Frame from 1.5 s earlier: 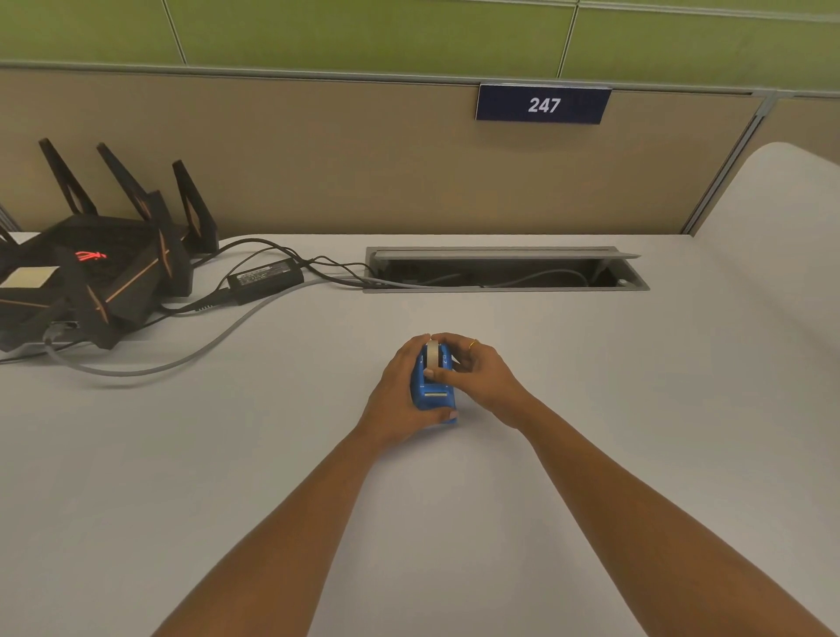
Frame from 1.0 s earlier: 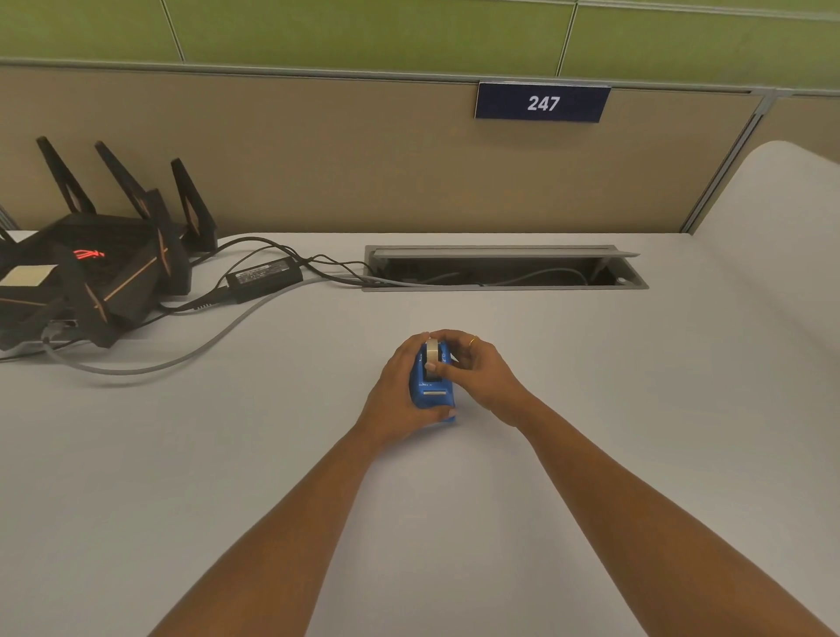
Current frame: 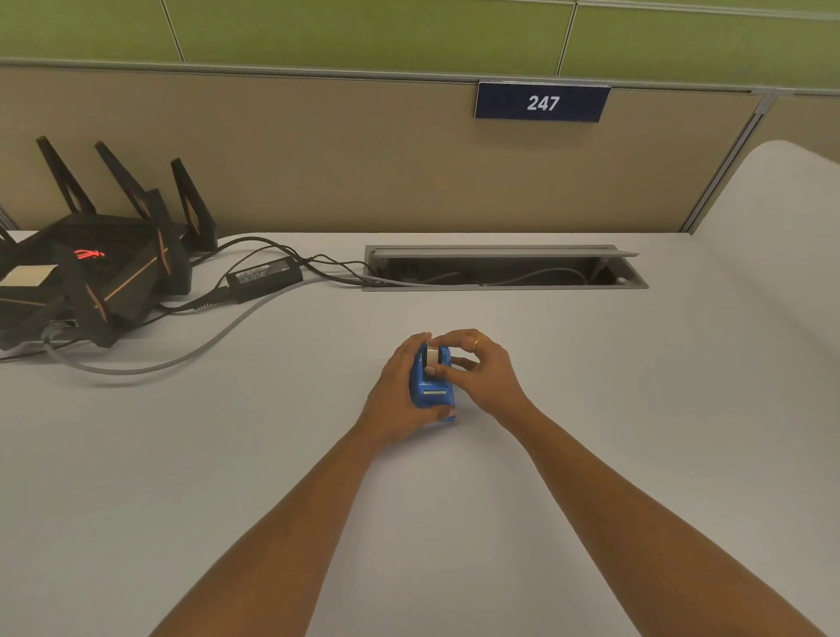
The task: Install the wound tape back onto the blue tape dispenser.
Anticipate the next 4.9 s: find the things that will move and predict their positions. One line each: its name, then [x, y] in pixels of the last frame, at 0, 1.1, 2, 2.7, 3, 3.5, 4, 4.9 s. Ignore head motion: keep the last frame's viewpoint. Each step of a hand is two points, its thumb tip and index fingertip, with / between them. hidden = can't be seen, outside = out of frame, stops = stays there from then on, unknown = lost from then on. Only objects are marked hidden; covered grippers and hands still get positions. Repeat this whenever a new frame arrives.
right hand: [430, 360]/[434, 342] [437, 358]/[435, 355] [430, 360]/[434, 339] [432, 356]/[436, 339] [434, 353]/[435, 340] [432, 361]/[434, 343] [433, 350]/[440, 324] [432, 350]/[435, 335]

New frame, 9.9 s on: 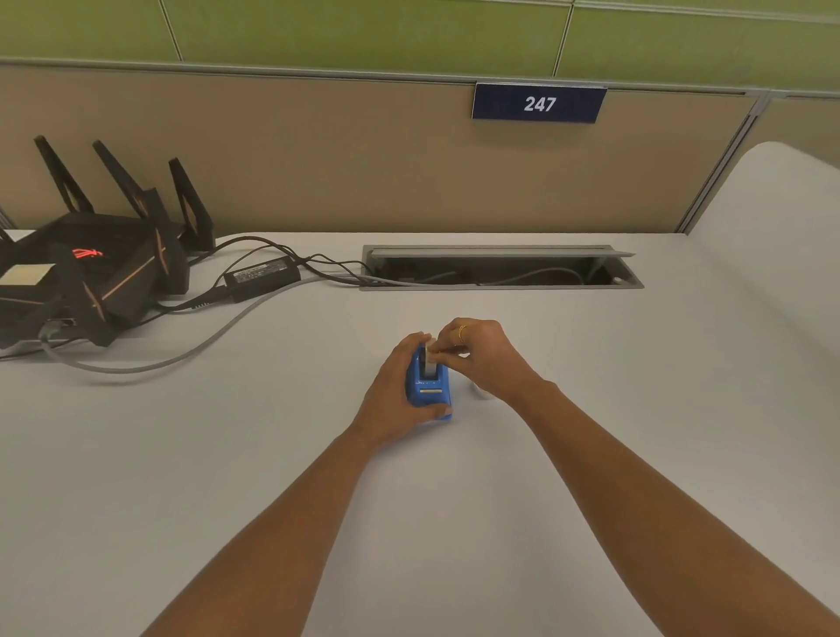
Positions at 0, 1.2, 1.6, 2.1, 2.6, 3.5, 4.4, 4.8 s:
left hand: [453, 404]/[426, 336] [453, 406]/[427, 337] [452, 405]/[426, 337] [453, 406]/[426, 338] [454, 408]/[428, 338] [454, 406]/[426, 336] [453, 406]/[425, 335] [439, 371]/[425, 334]

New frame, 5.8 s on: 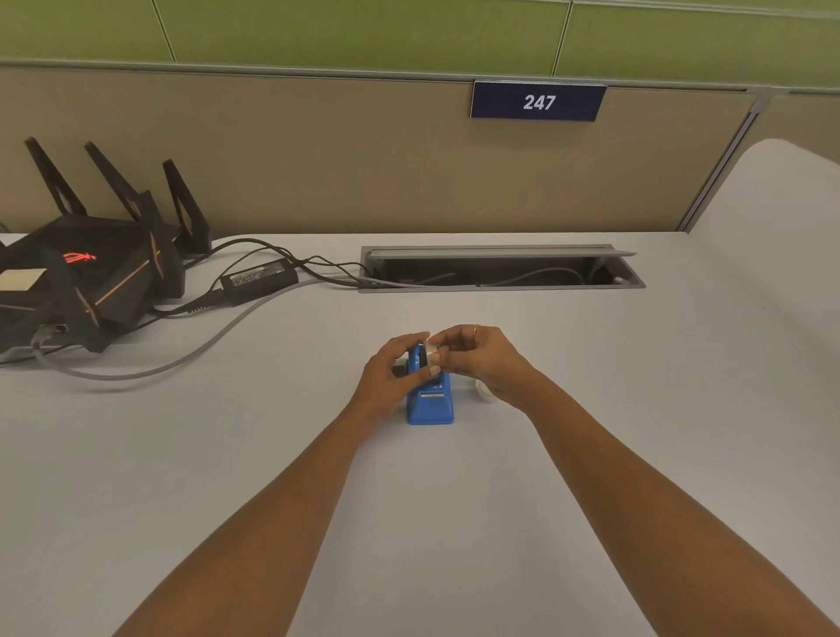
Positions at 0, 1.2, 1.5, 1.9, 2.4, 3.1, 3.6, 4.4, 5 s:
left hand: [436, 366]/[423, 334] [435, 366]/[417, 326] [436, 371]/[423, 338] [437, 374]/[425, 339] [437, 374]/[425, 335] [437, 370]/[425, 337] [436, 370]/[424, 339] [437, 369]/[424, 338] [436, 386]/[428, 337]

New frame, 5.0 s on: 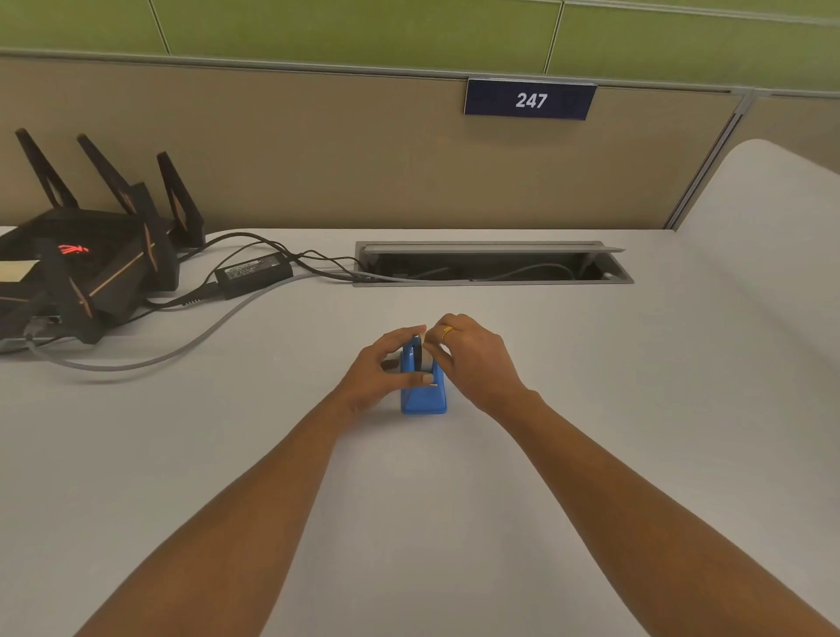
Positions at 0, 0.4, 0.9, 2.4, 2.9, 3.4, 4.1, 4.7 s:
left hand: [430, 376]/[421, 329] [436, 406]/[421, 327] [436, 405]/[423, 337] [436, 401]/[423, 338] [438, 401]/[422, 333] [434, 393]/[405, 327] [423, 407]/[393, 338] [429, 459]/[396, 397]
right hand: [426, 339]/[426, 335] [428, 352]/[429, 348] [429, 359]/[430, 356] [434, 413]/[435, 403] [438, 416]/[437, 406] [440, 435]/[439, 422] [447, 429]/[450, 424] [446, 436]/[447, 392]

